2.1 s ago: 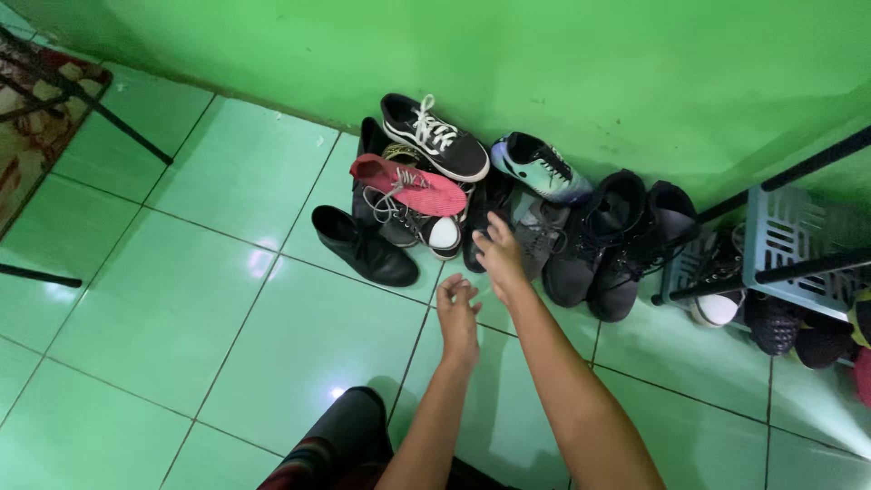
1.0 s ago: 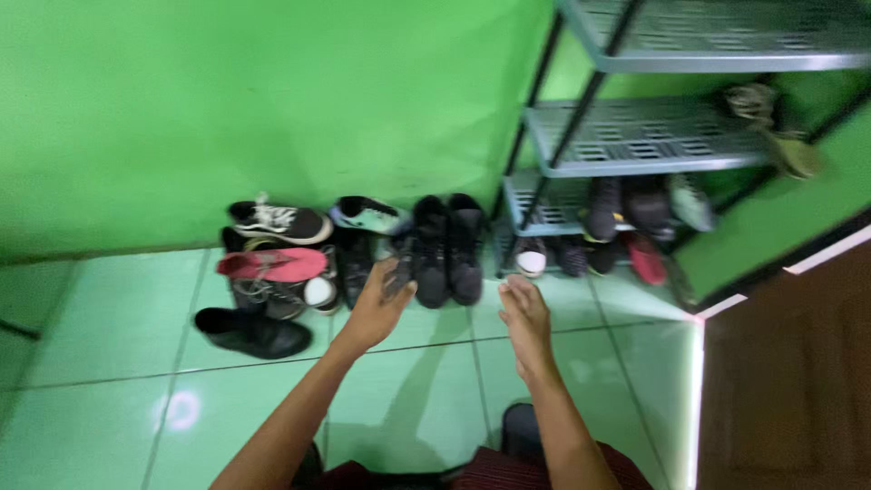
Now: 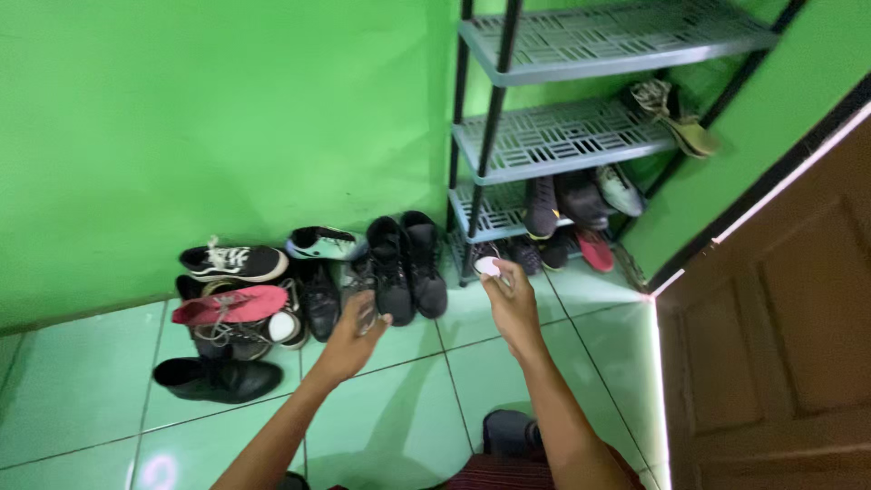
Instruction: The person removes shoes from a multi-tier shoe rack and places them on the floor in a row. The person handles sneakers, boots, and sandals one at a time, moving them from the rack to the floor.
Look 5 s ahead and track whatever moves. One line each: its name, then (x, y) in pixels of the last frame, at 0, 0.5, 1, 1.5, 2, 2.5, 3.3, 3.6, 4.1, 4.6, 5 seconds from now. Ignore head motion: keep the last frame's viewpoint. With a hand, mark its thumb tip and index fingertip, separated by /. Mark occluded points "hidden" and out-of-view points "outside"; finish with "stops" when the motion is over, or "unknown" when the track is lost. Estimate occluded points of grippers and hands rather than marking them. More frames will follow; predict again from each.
black soccer cleat with yellow swoosh: (542, 206) (542, 206) (542, 206) (531, 215) (532, 209) (533, 251) (324, 274) (281, 287) (254, 296) (257, 278) (320, 300)
left hand: (387, 319)/(373, 294) (460, 294)/(446, 272) (536, 259)/(524, 251) (530, 235)/(521, 240) (520, 240)/(517, 243) (504, 291)/(500, 300) (340, 339)/(322, 319) (320, 344)/(293, 332) (292, 349)/(268, 337) (254, 355)/(250, 347) (254, 348)/(252, 341)
right hand: (486, 277)/(494, 263) (537, 262)/(547, 254) (560, 250)/(565, 248) (571, 248)/(570, 245) (584, 253)/(586, 246) (569, 266)/(575, 264) (346, 295)/(346, 286) (296, 335)/(311, 313) (283, 342)/(298, 318) (281, 321)/(285, 321) (308, 318)/(307, 337)

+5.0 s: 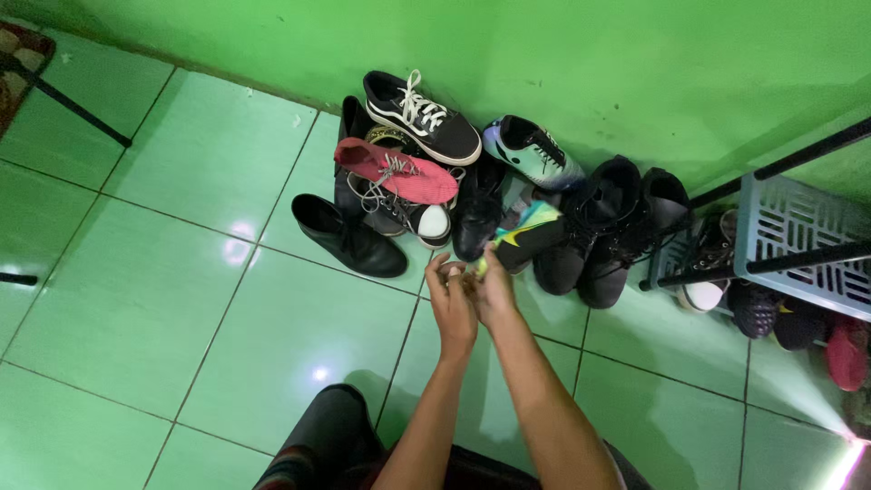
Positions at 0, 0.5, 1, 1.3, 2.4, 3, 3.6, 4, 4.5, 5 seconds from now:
black soccer cleat with yellow swoosh: (524, 237) (499, 207) (511, 192) (510, 196) (511, 188) stops
black leather ankle boot: outside outside outside outside outside outside outside outside outside (768, 361)
left hand: (454, 270)/(449, 255) (444, 270)/(442, 259) (459, 274)/(462, 265) (480, 229)/(481, 218) (559, 273)/(553, 257) outside outside outside outside (694, 290)/(651, 255)
right hand: (493, 244)/(476, 261) (467, 243)/(492, 219) (488, 235)/(509, 202) (488, 236)/(503, 197) (571, 280)/(591, 239) outside/(845, 366) outside outside outside (816, 421)/(768, 411)

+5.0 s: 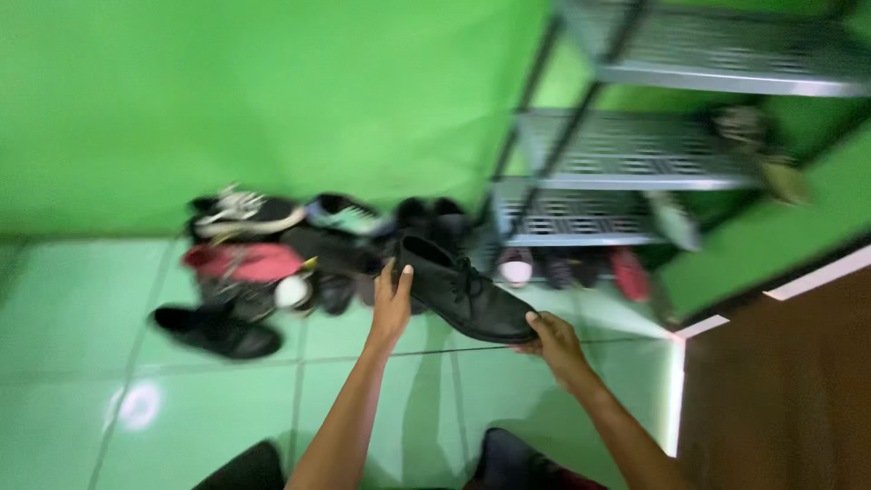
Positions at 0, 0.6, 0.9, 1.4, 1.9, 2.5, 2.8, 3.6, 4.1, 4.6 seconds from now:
black leather ankle boot: (463, 293) (322, 353) (327, 337) stops
left hand: (408, 271)/(395, 261) (267, 356)/(270, 356) (284, 337)/(278, 332) (289, 330)/(272, 321) (317, 283)/(290, 260) (396, 319)/(373, 275) (441, 334)/(422, 285) (611, 244)/(607, 188) (614, 208)/(634, 156) (609, 225)/(640, 163)
right hand: (530, 315)/(520, 323) (375, 345)/(388, 341) (372, 344)/(383, 334) (377, 335)/(376, 320) (423, 272)/(434, 252) (565, 316)/(580, 301) (583, 302)/(596, 292) (620, 256)/(628, 252) (608, 254)/(621, 255) (617, 271)/(626, 270)

